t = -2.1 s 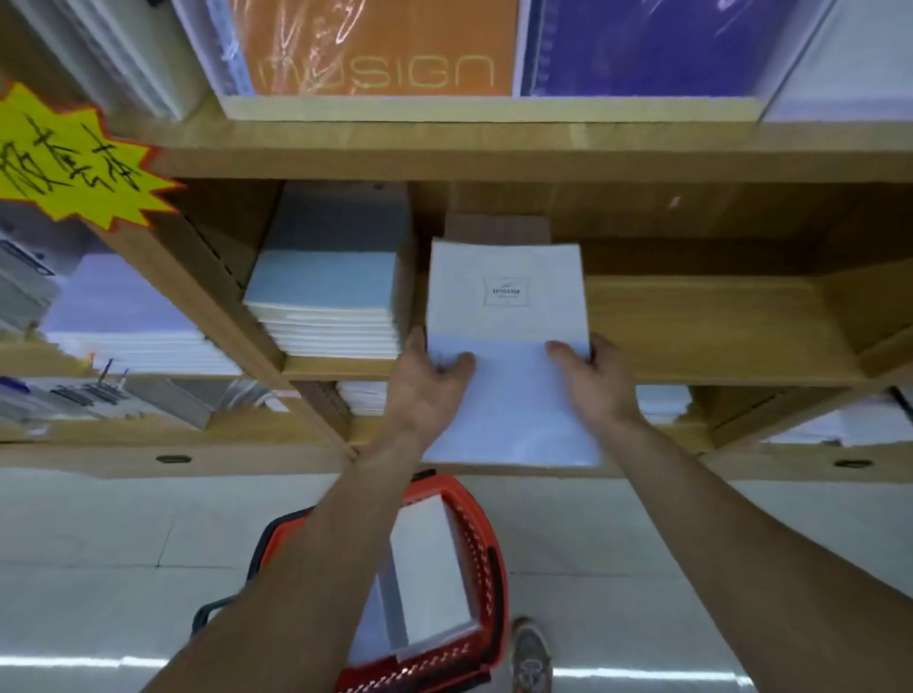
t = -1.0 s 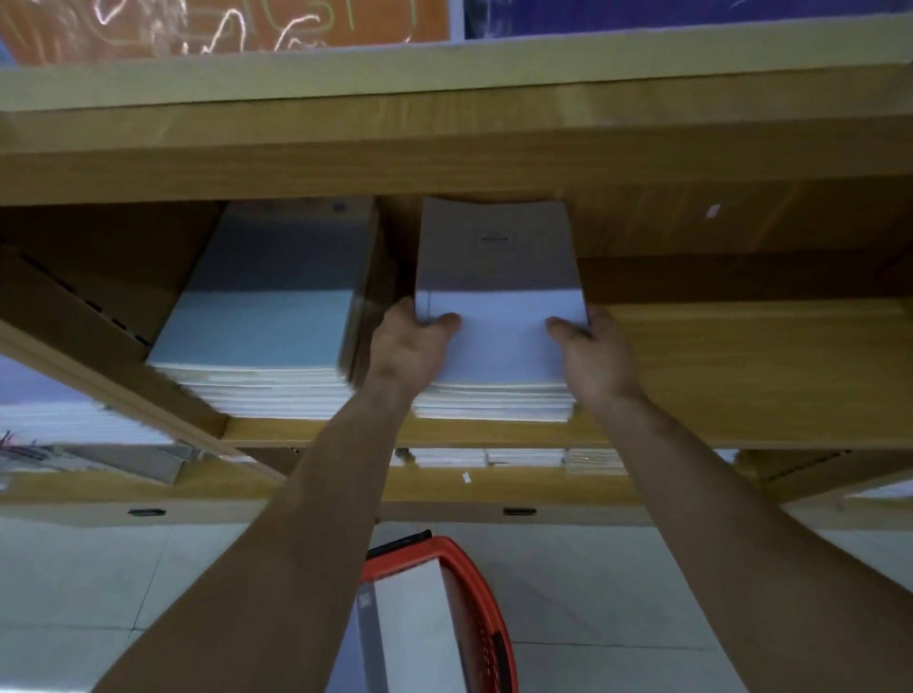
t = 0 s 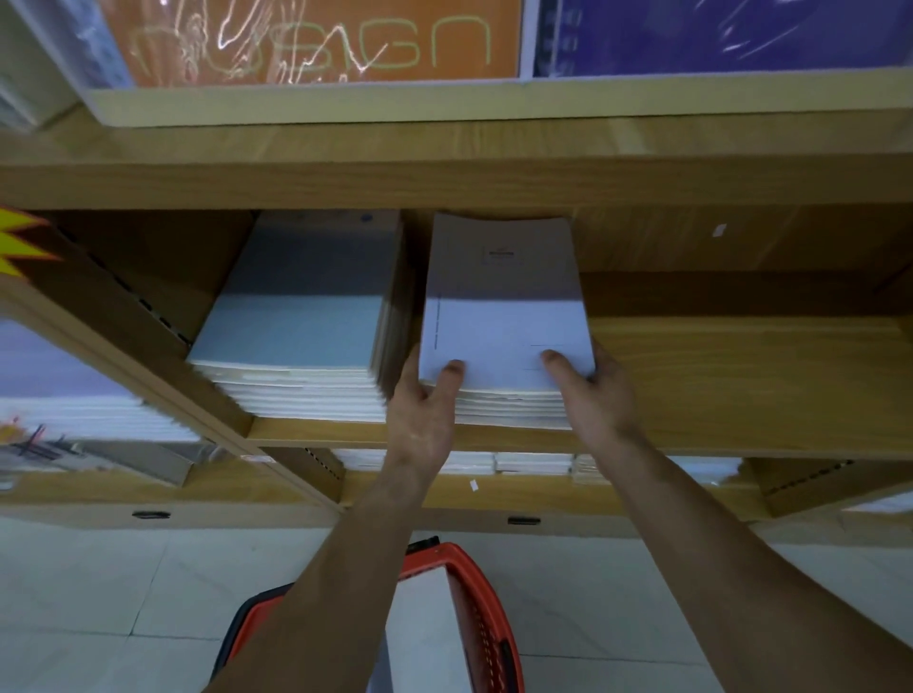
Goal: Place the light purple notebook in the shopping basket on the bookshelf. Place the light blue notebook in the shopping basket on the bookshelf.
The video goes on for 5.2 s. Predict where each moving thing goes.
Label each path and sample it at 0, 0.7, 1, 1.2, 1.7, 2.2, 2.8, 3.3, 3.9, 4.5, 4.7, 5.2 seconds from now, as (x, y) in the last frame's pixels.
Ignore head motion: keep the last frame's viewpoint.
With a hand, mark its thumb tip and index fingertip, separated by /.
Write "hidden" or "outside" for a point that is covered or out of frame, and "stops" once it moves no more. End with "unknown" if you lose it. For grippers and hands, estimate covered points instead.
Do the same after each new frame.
light blue notebook with grey spine: outside outside outside outside outside (347, 684) (341, 684) outside (415, 660) (407, 663) (403, 666) (397, 669)
left hand: (456, 360)/(441, 350) (406, 553)/(400, 515) outside/(280, 672) outside outside (349, 687)/(324, 682) outside/(309, 679) outside (391, 670)/(371, 655) (395, 673)/(367, 663) (391, 677)/(361, 671) (387, 673)/(366, 672)
right hand: (550, 353)/(557, 338) (472, 568)/(524, 508) outside/(418, 631) outside/(377, 659) outside/(372, 611) (376, 679)/(382, 610) (375, 678)/(382, 611) (350, 685)/(369, 659) (445, 660)/(467, 623) (432, 665)/(458, 622) (429, 666)/(453, 622) (420, 670)/(443, 625)

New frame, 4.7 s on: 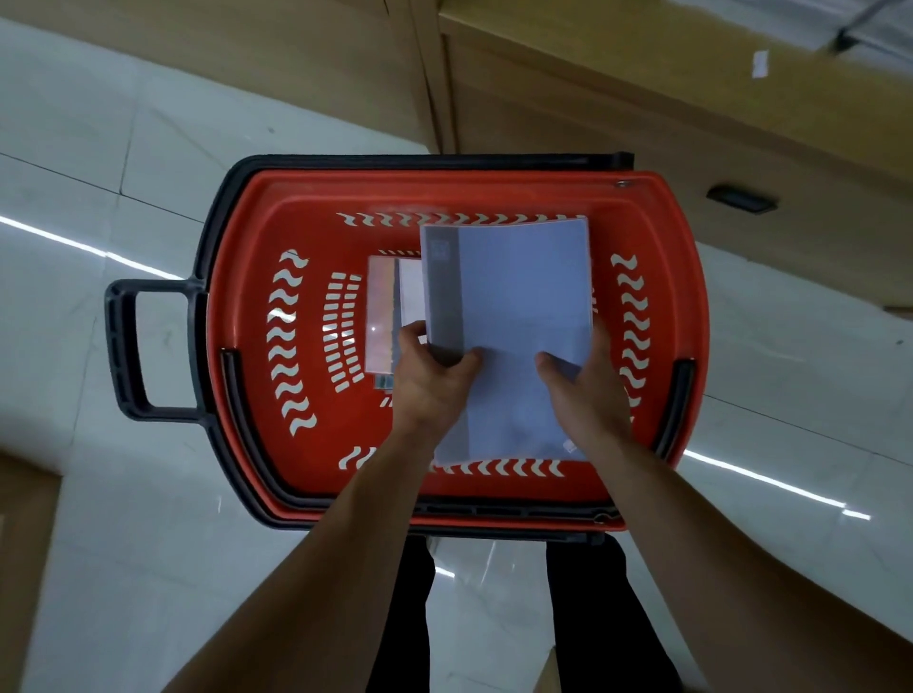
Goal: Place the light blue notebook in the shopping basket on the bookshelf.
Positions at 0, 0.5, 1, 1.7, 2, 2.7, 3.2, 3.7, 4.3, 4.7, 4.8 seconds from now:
light blue notebook with grey spine: (508, 340) (495, 341) (451, 343) (433, 337) (434, 338) (429, 347) (400, 371) hidden hidden hidden hidden
left hand: (482, 347)/(433, 325) (474, 340)/(436, 327) (425, 341)/(386, 320) (405, 340)/(378, 324) (407, 341)/(378, 323) (401, 348)/(361, 318) (330, 366)/(259, 282) unknown
right hand: (540, 351)/(591, 307) (525, 351)/(570, 306) (467, 350)/(522, 321) (451, 341)/(516, 327) (450, 338)/(506, 327) (450, 336)/(490, 300) (484, 321)/(518, 273) unknown

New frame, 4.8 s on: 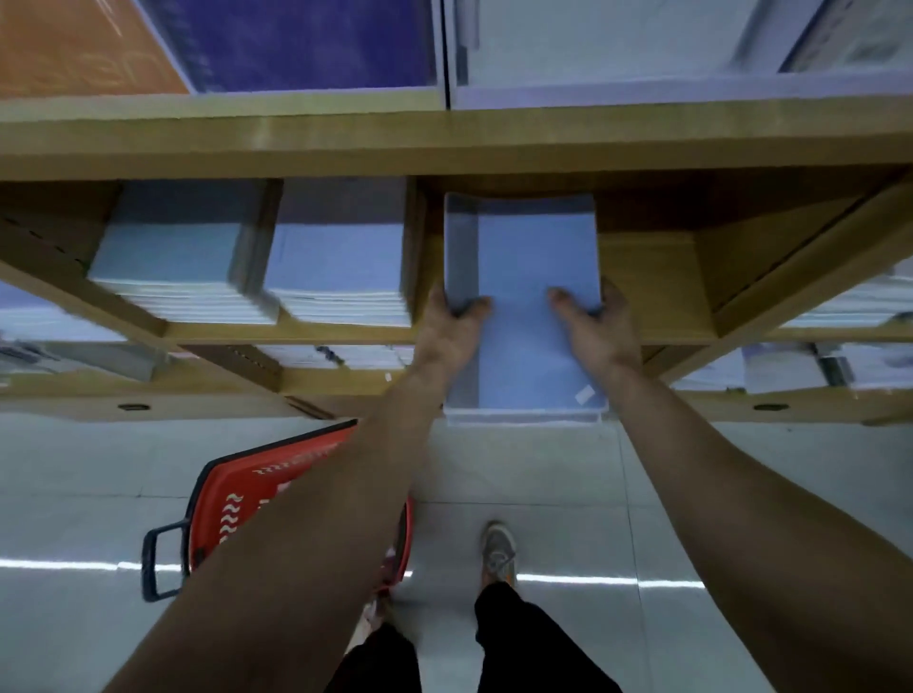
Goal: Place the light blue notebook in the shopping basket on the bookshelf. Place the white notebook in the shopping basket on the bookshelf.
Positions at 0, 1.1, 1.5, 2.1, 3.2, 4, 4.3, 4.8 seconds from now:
light blue notebook with grey spine: (522, 303) (509, 248) (508, 234) (518, 269) (339, 242) (326, 234) (326, 232) (317, 230)
off-white notebook stack with grey spine: (524, 417) (511, 324) (509, 306) (456, 242) stops
left hand: (490, 302)/(461, 282) (481, 277)/(455, 272) (488, 254)/(456, 247) (478, 290)/(460, 255) (307, 259)/(276, 244) (293, 251)/(267, 226) (290, 255)/(267, 228) (241, 428)/(221, 401)
right hand: (552, 289)/(567, 281) (536, 272)/(550, 267) (537, 252)/(552, 242) (534, 312)/(561, 288) (389, 266)/(399, 230) (360, 259)/(383, 219) (360, 263)/(380, 223) (314, 414)/(348, 368)

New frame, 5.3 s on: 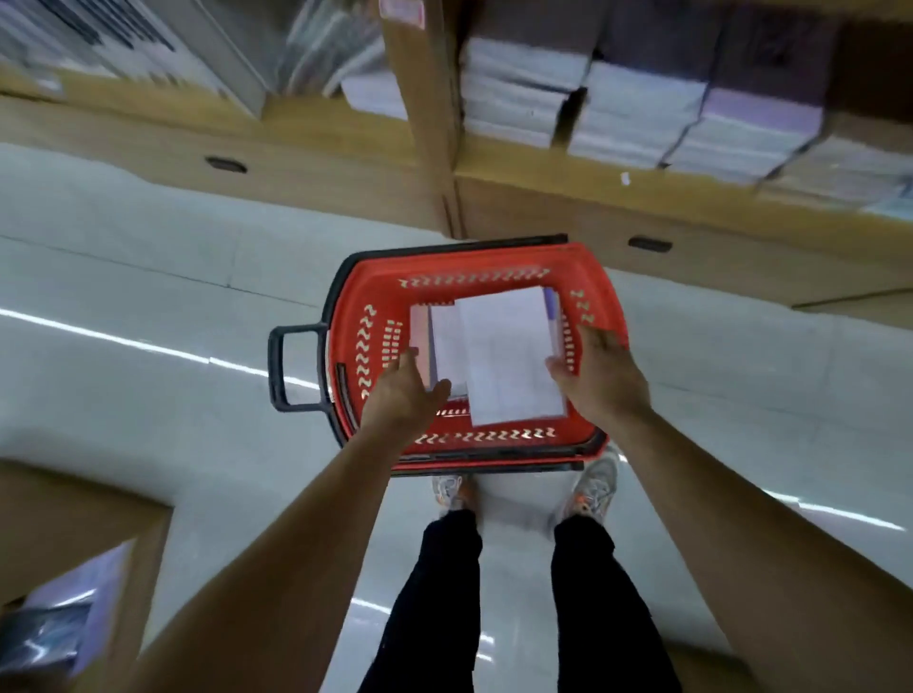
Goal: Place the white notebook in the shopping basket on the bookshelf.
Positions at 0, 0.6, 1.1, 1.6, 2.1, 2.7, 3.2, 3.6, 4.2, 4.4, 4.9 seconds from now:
white grid-cover notebook stack: (509, 354) (509, 352) (513, 348) (508, 347) (461, 351) (466, 350) (484, 353) (528, 361) hidden hidden hidden
left hand: (449, 379)/(417, 354) (493, 372)/(468, 353) (505, 369)/(471, 340) (499, 361)/(466, 336) (452, 365)/(417, 345) (450, 365)/(439, 355) (465, 360)/(446, 332) (494, 368)/(455, 317) unknown
right hand: (547, 355)/(582, 312) (531, 355)/(562, 328) (531, 350)/(561, 333) (524, 357)/(558, 327) (474, 362)/(509, 332) (478, 351)/(512, 319) (500, 354)/(533, 323) (557, 355)/(605, 298) unknown

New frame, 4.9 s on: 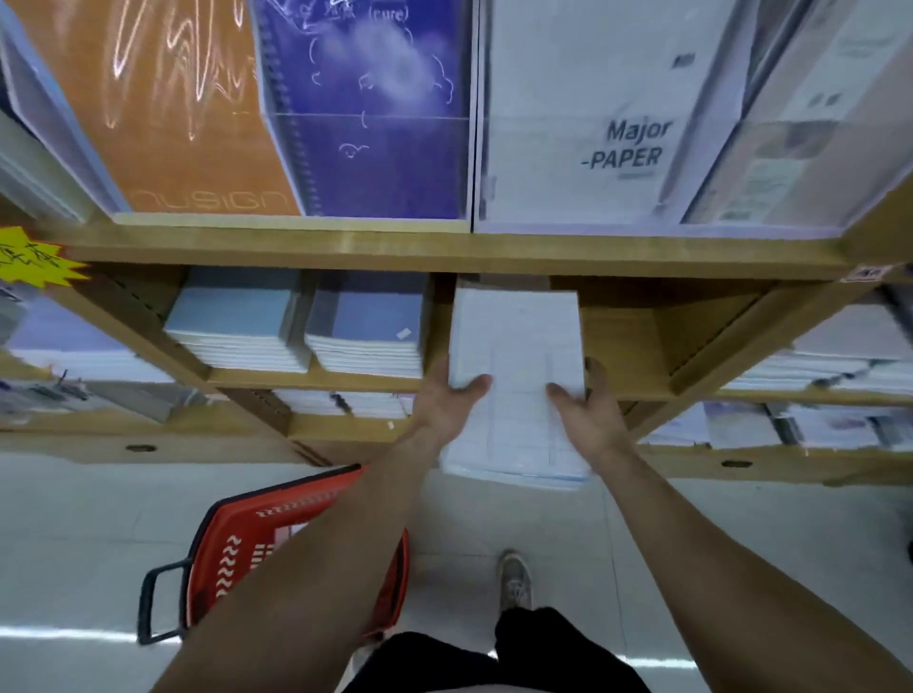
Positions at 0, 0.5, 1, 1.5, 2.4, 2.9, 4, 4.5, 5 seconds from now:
white grid-cover notebook stack: (516, 383) (519, 340) (519, 335) (516, 321) (512, 319) (511, 317) (512, 295) (513, 313) (528, 297)
left hand: (492, 377)/(470, 359) (515, 338)/(474, 315) (498, 360)/(475, 348) (495, 314)/(473, 305) (483, 329)/(466, 315) (491, 337)/(468, 345) (479, 371)/(456, 366) (470, 322)/(457, 318) (420, 405)/(404, 385)
right hand: (550, 381)/(570, 360) (541, 333)/(559, 311) (552, 353)/(558, 343) (540, 310)/(549, 305) (538, 319)/(552, 308) (542, 329)/(550, 321) (530, 377)/(543, 379) (544, 328)/(556, 332) (486, 406)/(527, 391)

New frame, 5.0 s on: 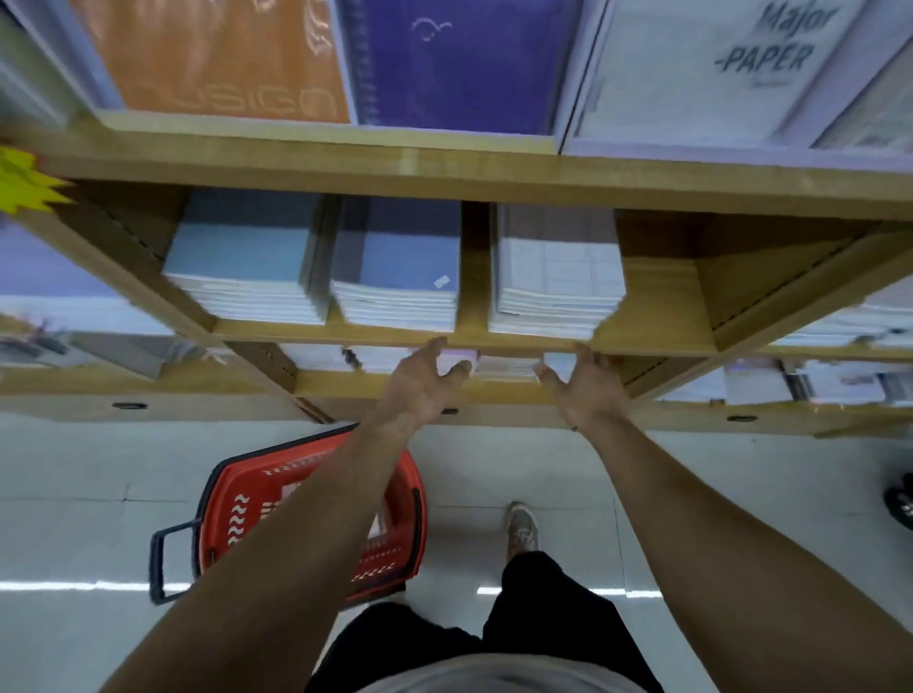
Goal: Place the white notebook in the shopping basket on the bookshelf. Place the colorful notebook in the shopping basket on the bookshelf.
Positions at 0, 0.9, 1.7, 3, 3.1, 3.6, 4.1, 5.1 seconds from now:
colorful notebook stack with pink band: (315, 494) (315, 494) (329, 509) (329, 527) (332, 526) (339, 519) (340, 514) (313, 533)
left hand: (468, 360)/(444, 339) (237, 545)/(226, 539) (296, 537)/(279, 537) (323, 536)/(306, 562) (325, 538)/(313, 568) (337, 531)/(336, 565) (341, 526)/(337, 553) (299, 557)/(296, 587)
right hand: (538, 361)/(576, 346) (324, 499)/(351, 467) (330, 494)/(341, 467) (343, 515)/(346, 487) (341, 514)/(344, 487) (349, 512)/(344, 493) (341, 509)/(339, 476) (316, 517)/(320, 510)

